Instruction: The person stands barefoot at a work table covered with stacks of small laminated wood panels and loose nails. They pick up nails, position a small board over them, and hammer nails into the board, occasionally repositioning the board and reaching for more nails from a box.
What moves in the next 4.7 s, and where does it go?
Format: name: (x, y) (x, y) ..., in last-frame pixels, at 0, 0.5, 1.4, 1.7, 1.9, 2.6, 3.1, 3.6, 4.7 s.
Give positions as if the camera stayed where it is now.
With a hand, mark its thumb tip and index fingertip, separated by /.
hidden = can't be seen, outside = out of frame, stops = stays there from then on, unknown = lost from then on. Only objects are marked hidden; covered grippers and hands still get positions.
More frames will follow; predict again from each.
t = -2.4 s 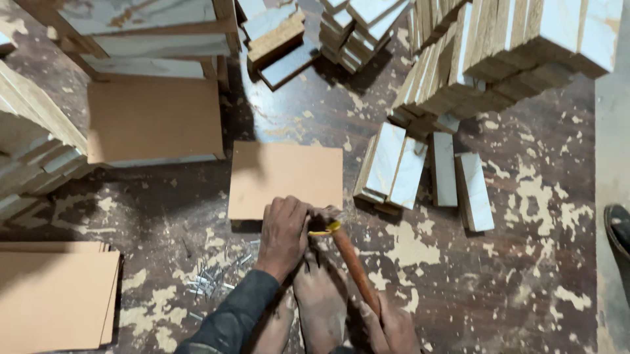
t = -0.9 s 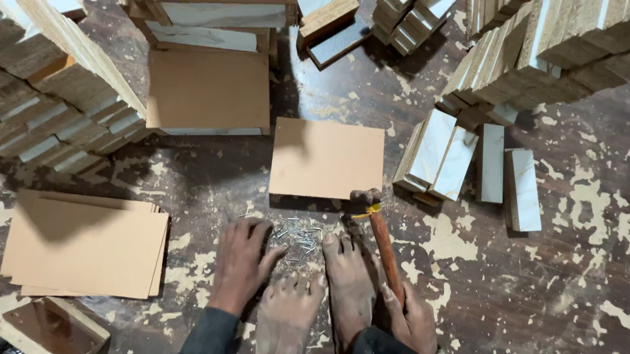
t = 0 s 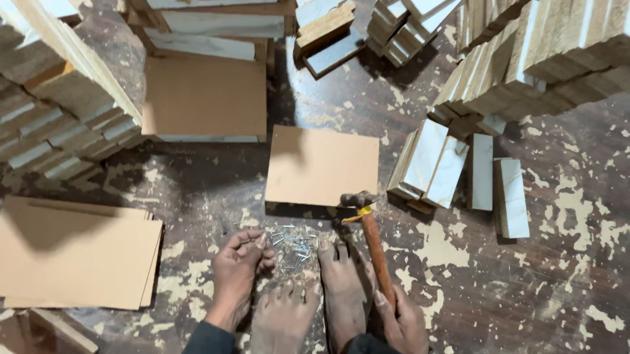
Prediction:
hammer with yellow band and reddish handle: (377, 252) (366, 253) (363, 253) (362, 250) (356, 245) (356, 244) (356, 251) (346, 227) (347, 233)
small steel nail: (264, 239) (279, 247) (292, 226) (296, 217) (297, 202) (304, 204) (305, 203) hidden hidden
left hand: (262, 239)/(262, 233) (273, 250)/(282, 243) (267, 245)/(268, 239) (291, 222)/(288, 215) (293, 206)/(291, 198) (298, 204)/(298, 197) (301, 208)/(298, 193) (306, 220)/(281, 169) (316, 243)/(273, 166)
right hand: (381, 295)/(383, 285) (372, 295)/(374, 282) (370, 295)/(371, 282) (371, 293)/(372, 281) (369, 291)/(371, 280) (370, 288)/(373, 279) (371, 285)/(374, 274) (367, 273)/(373, 260) (371, 275)/(372, 272)

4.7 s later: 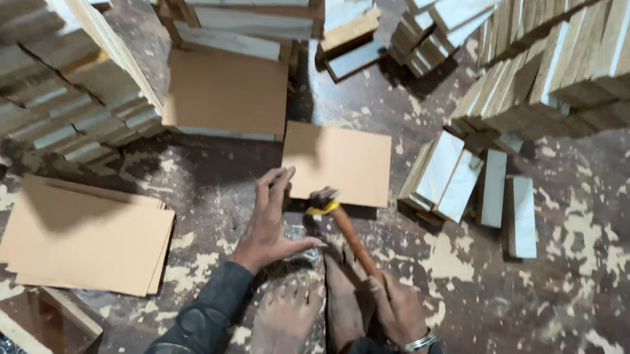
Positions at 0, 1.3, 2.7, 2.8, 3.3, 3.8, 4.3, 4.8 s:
hammer with yellow band and reddish handle: (351, 238) (392, 276) stops
left hand: (322, 245)/(287, 166) (276, 203)/(257, 171) unknown
right hand: (373, 282)/(374, 278) (397, 239)/(423, 203) (329, 275)/(330, 252) (327, 279)/(329, 255) (314, 284)/(317, 257) (334, 280)/(336, 251) (366, 276)/(385, 239) (335, 252)/(347, 216)

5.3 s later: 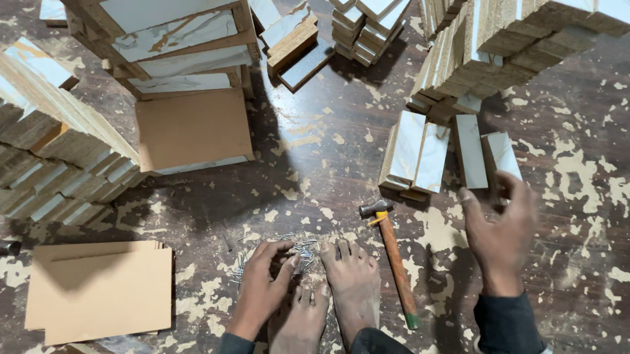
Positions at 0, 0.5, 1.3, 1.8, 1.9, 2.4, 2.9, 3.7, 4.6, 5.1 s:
thin tan board: (108, 295) (108, 295) (117, 286) (143, 296) (170, 269) (214, 188) (62, 322) (247, 177) (239, 173) (243, 171)
thin tan board: hidden hidden hidden (135, 304) (161, 279) (205, 194) (95, 282) stops
marble-laminated wood strip: (431, 157) (431, 157) (327, 205) (301, 220) (295, 222) (286, 213) (280, 214) (268, 225) (244, 232) (247, 230)
left hand: (294, 259)/(290, 244) (266, 238)/(258, 227) (177, 298)/(111, 324) (176, 323)/(177, 312) (189, 312)/(194, 298) (198, 224)/(207, 219) (109, 345)/(104, 345) (221, 202)/(231, 203) (233, 236)/(226, 228) (237, 232)/(224, 239)
right hand: (463, 194)/(496, 178) (418, 188)/(442, 173) (382, 212)/(373, 199) (357, 216)/(344, 208) (351, 213)/(338, 207) (331, 199)/(320, 196) (335, 197)/(325, 195) (306, 223)/(301, 200) (309, 209)/(306, 202) (311, 206)/(310, 199)

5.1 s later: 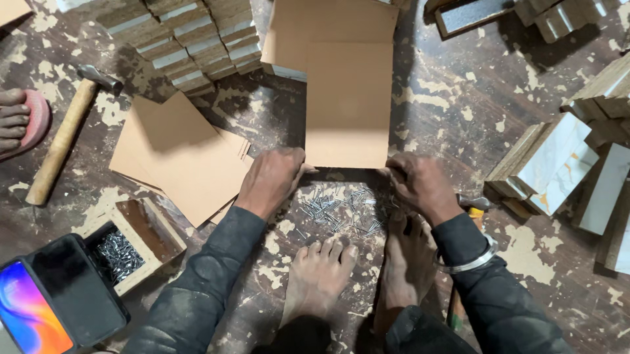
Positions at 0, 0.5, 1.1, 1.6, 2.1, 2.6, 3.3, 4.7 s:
hammer with yellow band and reddish handle: (466, 258) (466, 258) (466, 258) (465, 256) (458, 257) (459, 255) (476, 237) (420, 204)
small steel nail: hidden hidden hidden hidden (324, 211) (322, 203) (363, 196) (373, 165)
left hand: (310, 164)/(294, 165) (312, 168)/(297, 169) (318, 213)/(312, 194) (311, 208)/(307, 205) (311, 216)/(323, 211) (317, 207)/(320, 205) (356, 199)/(360, 191) (369, 167)/(368, 160)
right hand: (388, 170)/(388, 163) (389, 173)/(389, 163) (452, 213)/(459, 203) (451, 265)/(476, 252) (448, 272)/(469, 254) (451, 267)/(459, 252) (443, 281)/(445, 255) (425, 253)/(428, 255)

